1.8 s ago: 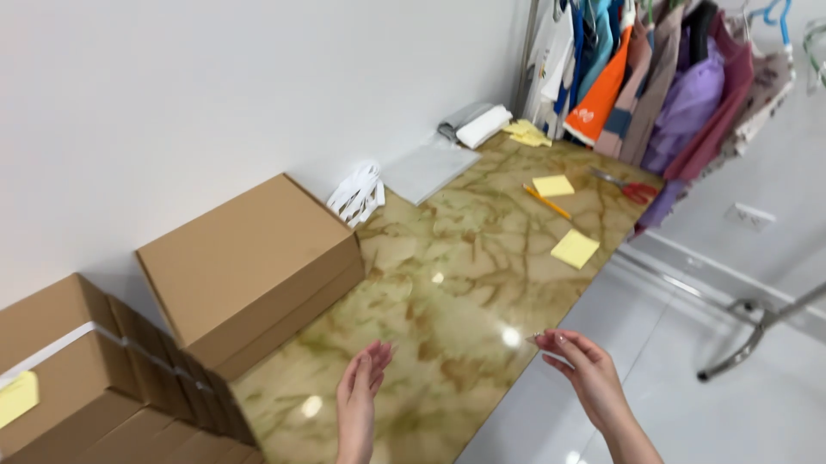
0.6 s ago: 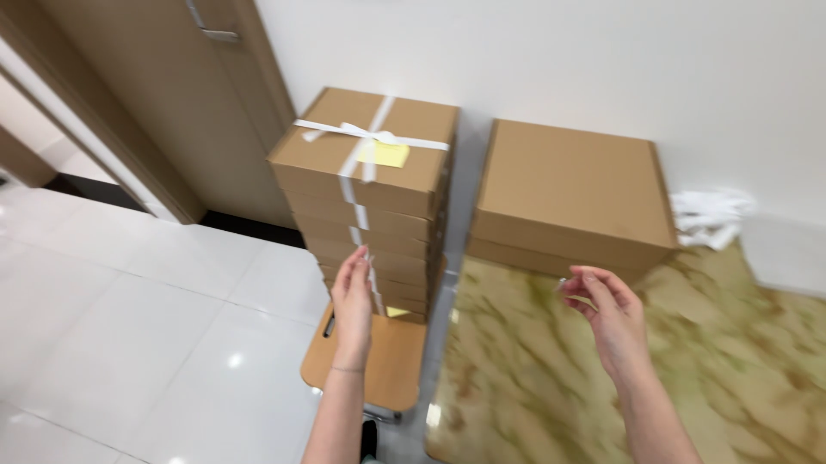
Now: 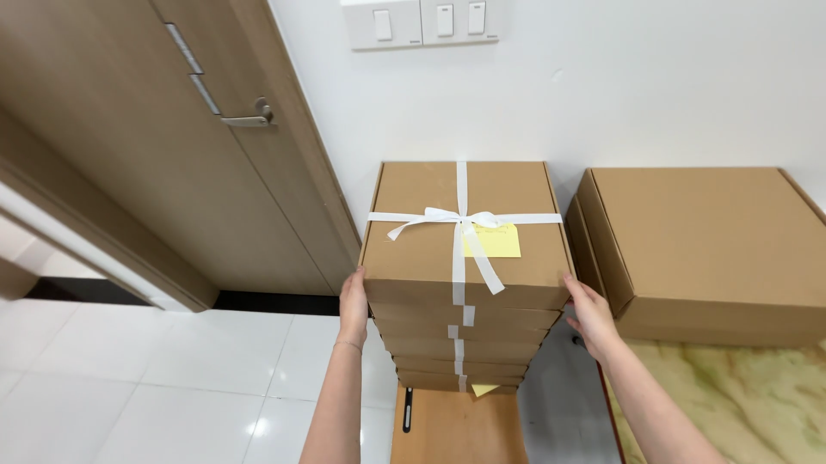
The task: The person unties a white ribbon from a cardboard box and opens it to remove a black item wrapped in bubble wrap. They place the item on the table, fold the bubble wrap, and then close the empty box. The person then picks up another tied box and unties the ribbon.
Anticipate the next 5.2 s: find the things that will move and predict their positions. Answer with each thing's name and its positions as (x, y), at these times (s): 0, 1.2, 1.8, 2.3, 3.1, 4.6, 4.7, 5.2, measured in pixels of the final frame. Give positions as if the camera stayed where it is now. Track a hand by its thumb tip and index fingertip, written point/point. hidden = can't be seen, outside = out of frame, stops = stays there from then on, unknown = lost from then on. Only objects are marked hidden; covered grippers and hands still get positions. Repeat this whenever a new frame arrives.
brown cardboard mailer box: (465, 232) outside outside outside (773, 414) stops
long white ribbon: (462, 220) outside outside (718, 456) outside stops
yellow sticky note with handwriting: (492, 240) outside outside outside outside outside outside outside
left hand: (366, 256)/(357, 266) outside/(721, 444) outside outside outside outside outside outside
right hand: (561, 269)/(572, 282) outside outside outside outside outside outside outside

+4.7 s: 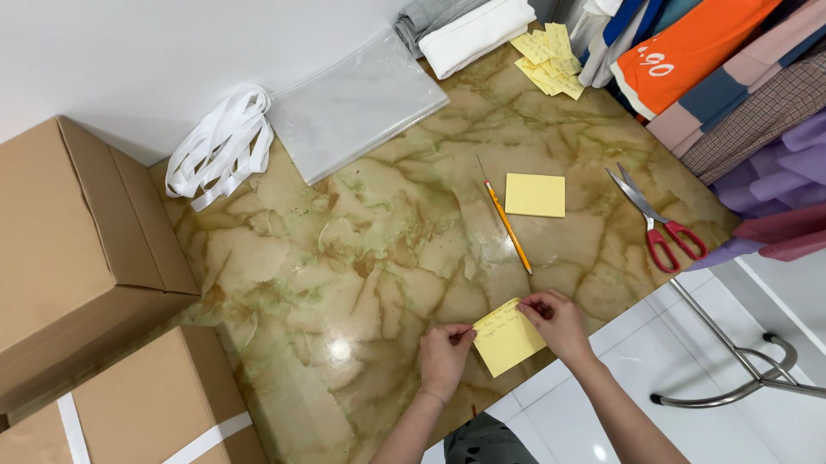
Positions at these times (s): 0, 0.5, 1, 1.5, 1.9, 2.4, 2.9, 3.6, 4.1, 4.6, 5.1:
long white ribbon: (200, 443) (200, 443) (200, 443) (200, 443) (200, 443) (200, 443) (200, 443) (184, 445) (159, 462) (196, 430) (220, 419)
left hand: (473, 332)/(472, 328) (472, 327)/(471, 332) (472, 327)/(471, 332) (474, 329)/(468, 332) (473, 325)/(460, 325) (447, 335)/(443, 332) outside outside outside outside outside
right hand: (520, 307)/(523, 308) (520, 300)/(524, 301) (521, 300)/(524, 301) (521, 304)/(528, 292) (515, 295)/(533, 288) (539, 288)/(545, 284) (261, 361)/(257, 361) outside/(137, 455) outside outside outside

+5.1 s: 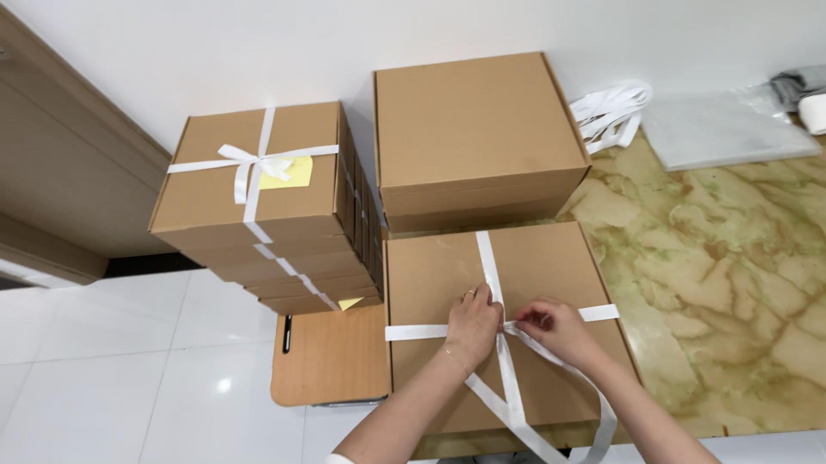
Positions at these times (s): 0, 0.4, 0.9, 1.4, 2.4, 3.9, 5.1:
long white ribbon: (503, 327) (500, 326) (491, 325) (486, 327) (512, 324) (513, 315) (523, 318)
left hand: (501, 325)/(495, 321) (497, 324)/(492, 325) (488, 324)/(481, 325) (475, 326)/(471, 323) (479, 328)/(475, 325) (515, 310)/(501, 316) (517, 323)/(513, 315)
right hand: (518, 328)/(517, 319) (509, 336)/(508, 319) (506, 337)/(511, 319) (499, 333)/(499, 327) (520, 322)/(522, 322) (528, 315)/(526, 305) (539, 319)/(545, 320)

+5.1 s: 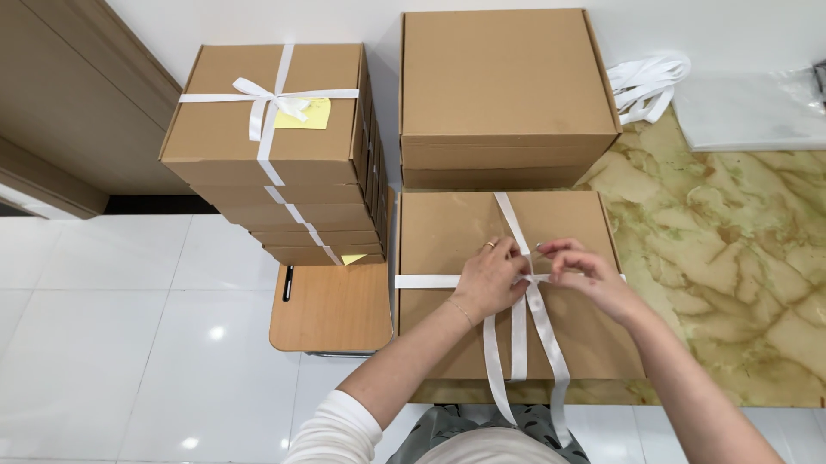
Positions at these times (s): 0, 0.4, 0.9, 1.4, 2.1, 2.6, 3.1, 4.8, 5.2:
long white ribbon: (530, 280) (525, 281) (527, 286) (501, 309) (517, 255) (559, 180) (659, 207) (777, 65) outside
left hand: (525, 283)/(522, 275) (531, 290)/(523, 284) (502, 301)/(499, 275) (428, 273)/(442, 275) (500, 276)/(503, 267) (590, 202)/(604, 216) (571, 212)/(554, 245) unknown
right hand: (550, 278)/(555, 280) (524, 303)/(527, 282) (558, 274)/(554, 283) (668, 323)/(652, 329) (545, 243)/(549, 247) (609, 45)/(610, 41) unknown

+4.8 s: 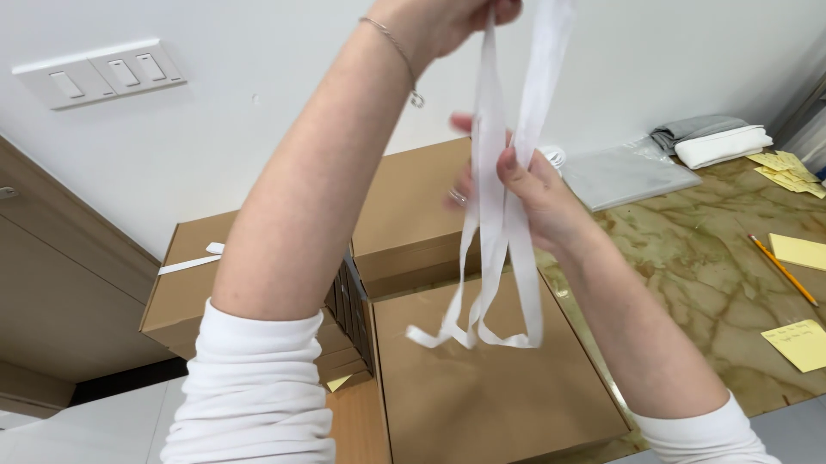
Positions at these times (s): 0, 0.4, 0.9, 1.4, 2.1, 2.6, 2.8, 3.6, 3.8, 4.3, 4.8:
brown cardboard mailer box: (490, 376) (490, 376) (490, 376) (490, 376) (490, 376) (490, 376) (490, 376) (472, 379) (478, 381) (478, 387) (492, 404)
long white ribbon: (503, 193) (591, 179) (605, 216) (589, 150) (518, 193) (529, 184) stops
right hand: (510, 155)/(452, 125) (653, 183)/(637, 212) (600, 125)/(586, 135) (642, 135)/(641, 141) (536, 187)/(540, 180) (582, 230)/(573, 230) (590, 283)/(577, 283) (580, 379)/(573, 380) (585, 370)/(573, 382) (587, 362)/(576, 373) (591, 370)/(576, 375)

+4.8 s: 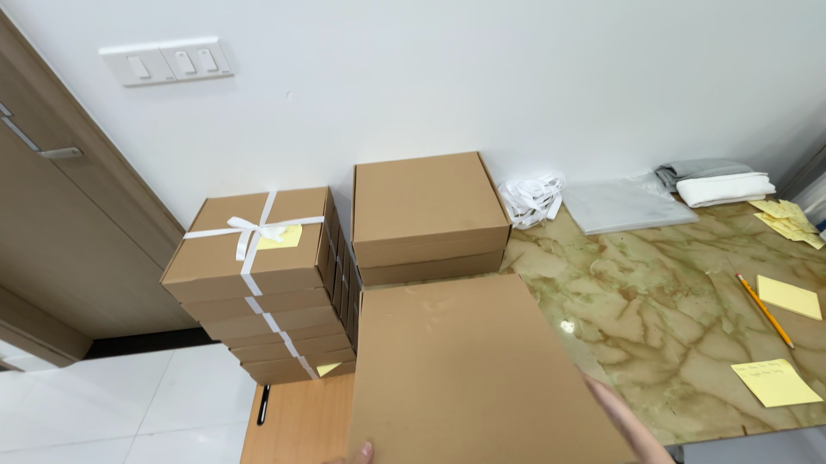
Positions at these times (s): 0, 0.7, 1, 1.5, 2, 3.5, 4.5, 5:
brown cardboard mailer box: (471, 380) (453, 326) (454, 325) (458, 327) (442, 319) stops
black rolled item in clear plastic bag: hidden (466, 402) (466, 402) (473, 393) (478, 381) (584, 293) (623, 289) (617, 296)
left hand: (348, 423)/(339, 420) (366, 223)/(343, 188) (370, 273)/(357, 249) (415, 379)/(379, 375) (424, 335)/(417, 352) (540, 299)/(512, 310) (597, 339)/(593, 333) (590, 406)/(585, 403)
right hand: (570, 367)/(557, 372) (550, 359)/(552, 351) (551, 356)/(554, 347) (551, 353)/(558, 346) (554, 358)/(552, 344) (649, 268)/(648, 275) (758, 314)/(747, 308) (711, 378)/(700, 386)

